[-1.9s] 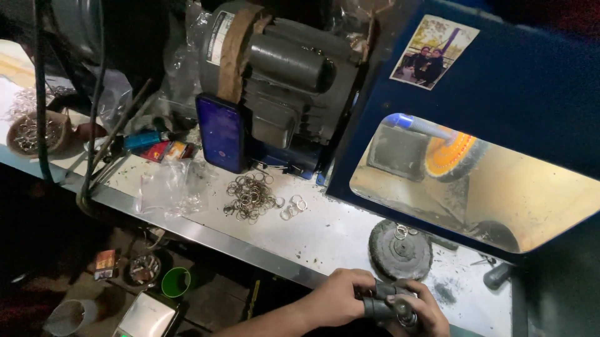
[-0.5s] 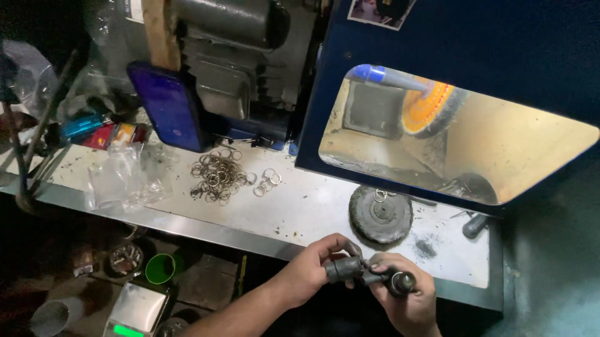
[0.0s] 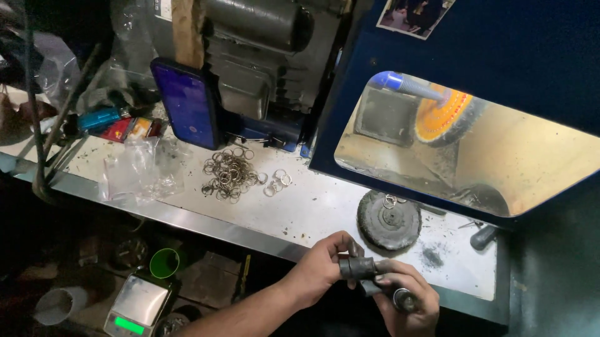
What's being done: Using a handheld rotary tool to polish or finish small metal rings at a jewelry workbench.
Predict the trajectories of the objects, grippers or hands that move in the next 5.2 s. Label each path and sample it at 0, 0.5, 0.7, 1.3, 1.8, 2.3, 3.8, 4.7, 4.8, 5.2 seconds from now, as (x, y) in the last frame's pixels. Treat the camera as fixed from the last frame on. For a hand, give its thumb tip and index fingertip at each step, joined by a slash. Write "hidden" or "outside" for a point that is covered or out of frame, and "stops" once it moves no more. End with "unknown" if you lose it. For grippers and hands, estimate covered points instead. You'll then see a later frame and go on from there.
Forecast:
handheld rotary tool: (404, 300) (441, 286) (458, 284) (457, 284) (456, 262) (455, 263) (414, 294) (429, 290) (432, 298) (429, 298)
left hand: (365, 269)/(358, 256) (327, 262)/(333, 244) (229, 181)/(208, 165) (229, 173)/(211, 165) (232, 178)/(226, 176) (223, 170)/(217, 167) (367, 276)/(376, 269) (377, 298)/(389, 273) (379, 298)/(387, 276) (389, 313)/(402, 291)
right hand: (369, 282)/(380, 283) (415, 280)/(417, 273) (428, 264)/(435, 262) (432, 265)/(438, 257) (424, 257)/(429, 248) (427, 262)/(437, 255) (385, 295)/(395, 284) (398, 281)/(405, 270) (397, 287)/(408, 279) (391, 291)/(405, 284)

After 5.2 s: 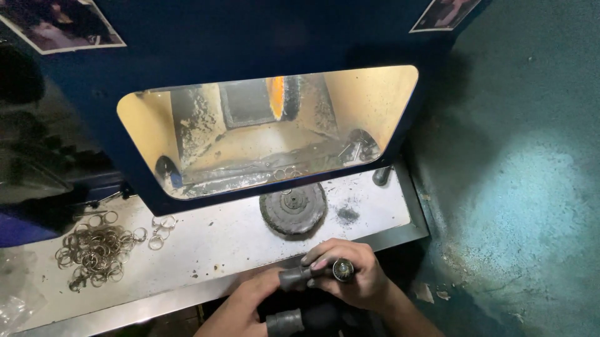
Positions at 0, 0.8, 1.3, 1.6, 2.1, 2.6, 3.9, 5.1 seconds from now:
handheld rotary tool: (342, 270) (335, 219) (316, 208) (304, 202) (314, 203) (316, 206) (317, 211) (336, 212)
left hand: (305, 314)/(316, 278) (304, 276)/(301, 249) (267, 265)/(267, 254) (277, 259)/(266, 219) (272, 255)/(263, 219) (277, 254)/(267, 225) (273, 236)/(278, 227) (272, 235)/(280, 225)
right hand: (308, 281)/(316, 270) (326, 226)/(319, 200) (299, 178)/(310, 181) (299, 211)/(292, 189) (306, 218)/(303, 198) (301, 217)/(299, 196) (304, 224)/(304, 203) (328, 217)/(341, 196)

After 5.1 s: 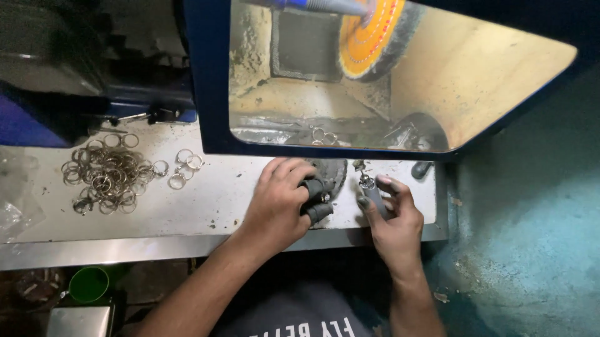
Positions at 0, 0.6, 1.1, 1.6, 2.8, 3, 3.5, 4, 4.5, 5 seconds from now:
handheld rotary tool: (372, 196) (393, 182) (396, 180) (381, 186) (356, 207) (356, 205) (352, 205) (350, 205) (351, 205) (392, 197)
right hand: (363, 199)/(381, 180) (384, 181)/(400, 175) (387, 179)/(407, 173) (373, 189)/(386, 173) (346, 210)/(352, 193) (343, 209)/(354, 191) (339, 207)/(349, 193) (337, 210)/(349, 194) (338, 208)/(348, 194) (371, 193)/(397, 190)

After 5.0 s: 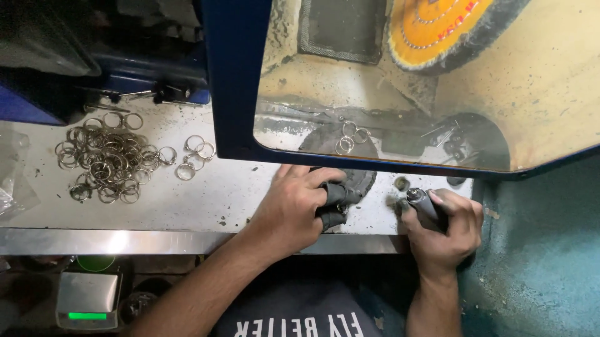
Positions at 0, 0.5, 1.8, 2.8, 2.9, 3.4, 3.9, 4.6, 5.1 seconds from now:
handheld rotary tool: (425, 208) (424, 207) (424, 209) (427, 212) (428, 213) (427, 210) (429, 211) (435, 210) (393, 190)
small silver ring: (342, 208) (343, 204) (208, 167) stops
left hand: (314, 208)/(326, 206) (318, 207)/(330, 201) (341, 172)/(345, 150) (327, 132)/(357, 101) (316, 129)/(331, 120) (306, 151)/(362, 102) (342, 136)/(351, 119) (288, 185)/(300, 183) (317, 211)/(336, 199)
right hand: (402, 200)/(432, 200) (404, 198)/(431, 195) (413, 205)/(432, 198) (415, 206)/(435, 198) (417, 205)/(437, 199) (418, 205)/(436, 198) (416, 202)/(435, 203) (419, 203)/(439, 195) (372, 194)/(384, 169)

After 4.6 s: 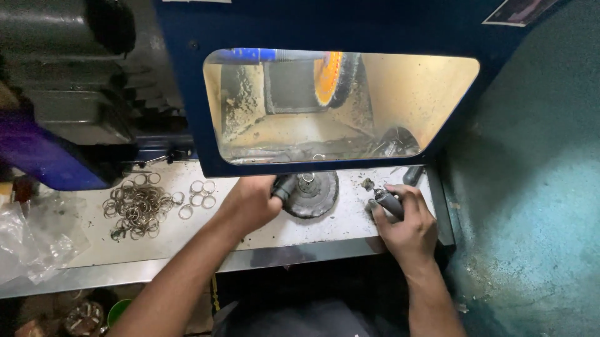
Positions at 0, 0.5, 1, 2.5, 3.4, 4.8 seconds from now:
handheld rotary tool: (388, 203) (350, 193) (340, 197) (353, 198) (344, 213) (347, 212)
left hand: (268, 203)/(278, 201) (293, 219)/(306, 207) (284, 215)/(291, 207) (300, 221)/(308, 216) (300, 214)/(305, 219) (301, 214)/(309, 217)
right hand: (375, 201)/(387, 190) (335, 200)/(340, 179) (328, 210)/(328, 184) (332, 213)/(357, 184) (335, 223)/(342, 203) (333, 219)/(342, 203)

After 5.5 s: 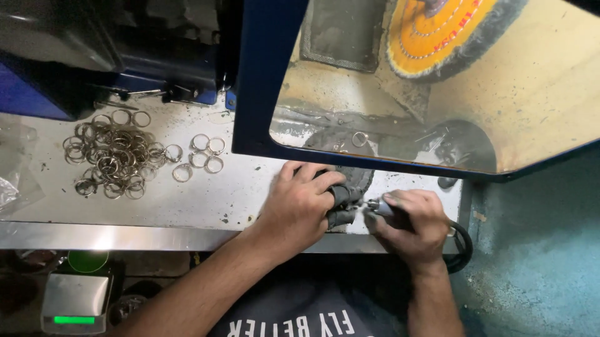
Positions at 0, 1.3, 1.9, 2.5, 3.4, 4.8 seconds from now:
handheld rotary tool: (388, 211) (419, 207) (422, 206) (428, 208) (424, 205) (377, 194)
small silver ring: (345, 155) (345, 155) hidden hidden hidden (351, 200)
left hand: (323, 199)/(334, 204) (235, 195)/(209, 154) (332, 188)/(327, 178) (279, 180)/(279, 180) (327, 230)/(329, 213) (321, 208)/(332, 197)
right hand: (369, 212)/(385, 197) (411, 201)/(425, 192) (411, 205)/(430, 193) (417, 203)/(434, 195) (398, 202)/(427, 182) (361, 207)/(373, 176)

